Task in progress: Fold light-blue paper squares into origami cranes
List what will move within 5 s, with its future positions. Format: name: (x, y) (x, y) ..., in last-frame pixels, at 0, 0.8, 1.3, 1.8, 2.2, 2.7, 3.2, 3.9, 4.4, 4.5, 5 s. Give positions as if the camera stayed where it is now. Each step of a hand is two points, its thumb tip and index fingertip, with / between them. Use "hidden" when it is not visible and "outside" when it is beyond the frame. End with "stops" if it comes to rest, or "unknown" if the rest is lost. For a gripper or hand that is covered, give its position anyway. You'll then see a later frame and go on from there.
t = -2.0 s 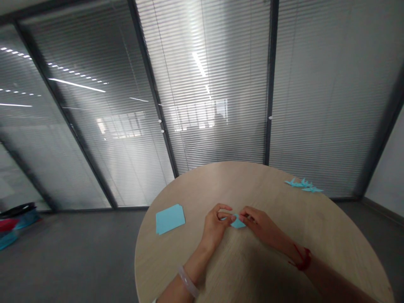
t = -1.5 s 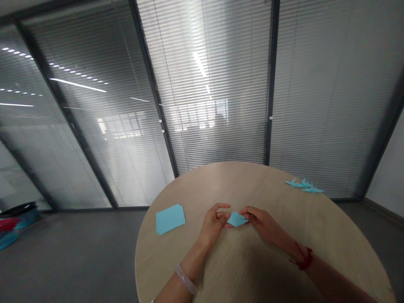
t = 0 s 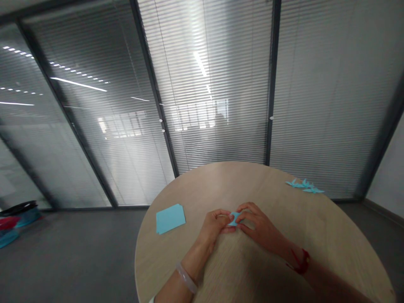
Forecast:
left hand: (236, 216)/(232, 217) (239, 218)/(236, 217) (239, 218)/(236, 217) (242, 222)/(238, 218) (240, 221)/(235, 215) (240, 221)/(234, 213) (241, 219)/(234, 213) (242, 222)/(235, 214) (236, 217)/(229, 207) (235, 216)/(229, 206) (240, 224)/(245, 215)
right hand: (238, 223)/(236, 224) (239, 220)/(240, 224) (239, 218)/(240, 223) (241, 220)/(243, 223) (241, 216)/(243, 207) (240, 219)/(241, 208) (240, 217)/(242, 207) (241, 217)/(244, 209) (243, 215)/(241, 201) (243, 214)/(242, 201) (245, 213)/(241, 213)

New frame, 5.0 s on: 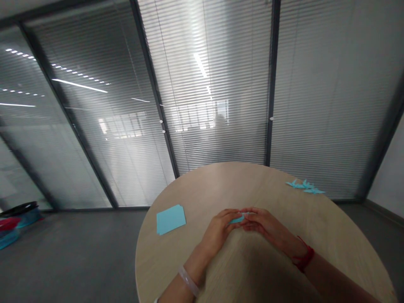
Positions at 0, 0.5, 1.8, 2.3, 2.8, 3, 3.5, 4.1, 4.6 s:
left hand: (240, 224)/(246, 215) (241, 220)/(241, 221) (236, 212)/(241, 218) (236, 214)/(237, 212) (236, 214)/(238, 214) (235, 213)/(237, 214) (238, 213)/(239, 215) (237, 212)/(240, 219) (237, 214)/(240, 220)
right hand: (245, 214)/(241, 214) (241, 214)/(238, 214) (244, 219)/(236, 219) (241, 217)/(239, 215) (242, 215)/(239, 219) (242, 215)/(239, 219) (241, 215)/(240, 218) (241, 216)/(241, 223) (241, 217)/(242, 223)

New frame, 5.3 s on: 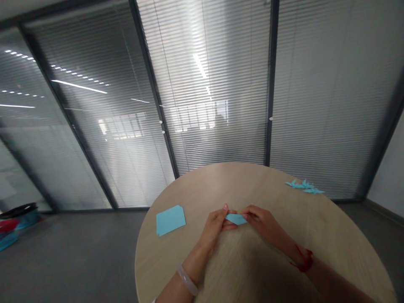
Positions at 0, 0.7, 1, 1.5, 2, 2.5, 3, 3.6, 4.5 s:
left hand: (230, 208)/(238, 214) (234, 215)/(238, 218) (234, 216)/(237, 219) (234, 217)/(237, 219) (237, 219)/(240, 222) (240, 223)/(242, 224) (240, 221)/(239, 218) (239, 221)/(237, 218) (238, 221)/(233, 213)
right hand: (244, 214)/(241, 219) (238, 223)/(234, 223) (238, 222)/(235, 224) (240, 219)/(236, 223) (239, 219)/(239, 223) (240, 220)/(240, 223) (240, 216)/(242, 213) (239, 216)/(240, 222) (239, 217)/(242, 223)

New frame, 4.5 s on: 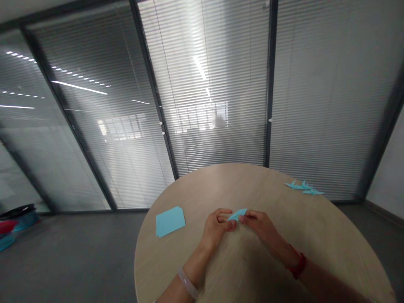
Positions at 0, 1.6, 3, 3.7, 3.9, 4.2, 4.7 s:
partly folded light-blue paper crane: (237, 215) (236, 211) (236, 213) (233, 219) (233, 220) (233, 224) (232, 230)
left hand: (238, 222)/(233, 214) (233, 218)/(225, 207) (231, 210)/(232, 209) (234, 215)/(235, 222) (234, 217)/(236, 224) (236, 219)/(237, 228) (237, 223)/(236, 233)
right hand: (239, 218)/(242, 224) (243, 211)/(243, 222) (245, 209)/(243, 214) (238, 222)/(234, 222) (239, 222)/(234, 224) (238, 226)/(234, 228) (238, 229)/(234, 234)

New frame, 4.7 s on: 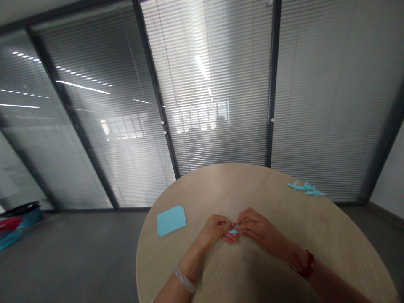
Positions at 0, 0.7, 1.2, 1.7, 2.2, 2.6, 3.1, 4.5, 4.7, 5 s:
partly folded light-blue paper crane: (234, 230) (235, 222) (236, 221) (238, 222) (238, 221) (238, 216) (239, 218) (241, 219) (241, 220) (237, 219)
left hand: (239, 223)/(238, 233) (237, 218)/(240, 224) (237, 218)/(240, 224) (239, 220)/(240, 224) (236, 216)/(243, 222) (239, 220)/(238, 210) (236, 219)/(237, 215) (239, 220)/(237, 210) (241, 222)/(237, 216) (239, 218)/(233, 215)
right hand: (240, 230)/(235, 235) (242, 221)/(236, 219) (241, 221)/(237, 224) (241, 219)/(239, 221) (243, 219)/(238, 218) (243, 216)/(242, 220) (242, 215)/(243, 219) (241, 218)/(241, 222) (241, 219)/(241, 221) (241, 216)/(242, 218)

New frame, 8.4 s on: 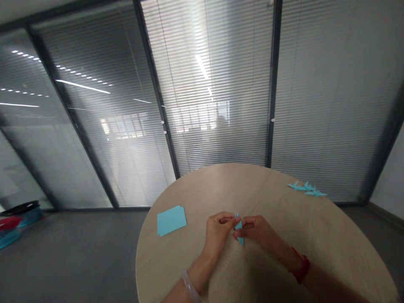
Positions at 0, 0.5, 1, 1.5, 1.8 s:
left hand: (241, 218)/(239, 221) (237, 215)/(237, 220) (239, 217)/(236, 212) (237, 217)/(231, 209) (234, 213)/(227, 206)
right hand: (234, 233)/(236, 234) (233, 239)/(236, 239) (234, 234)/(235, 237) (230, 232)/(233, 241) (231, 237)/(233, 243)

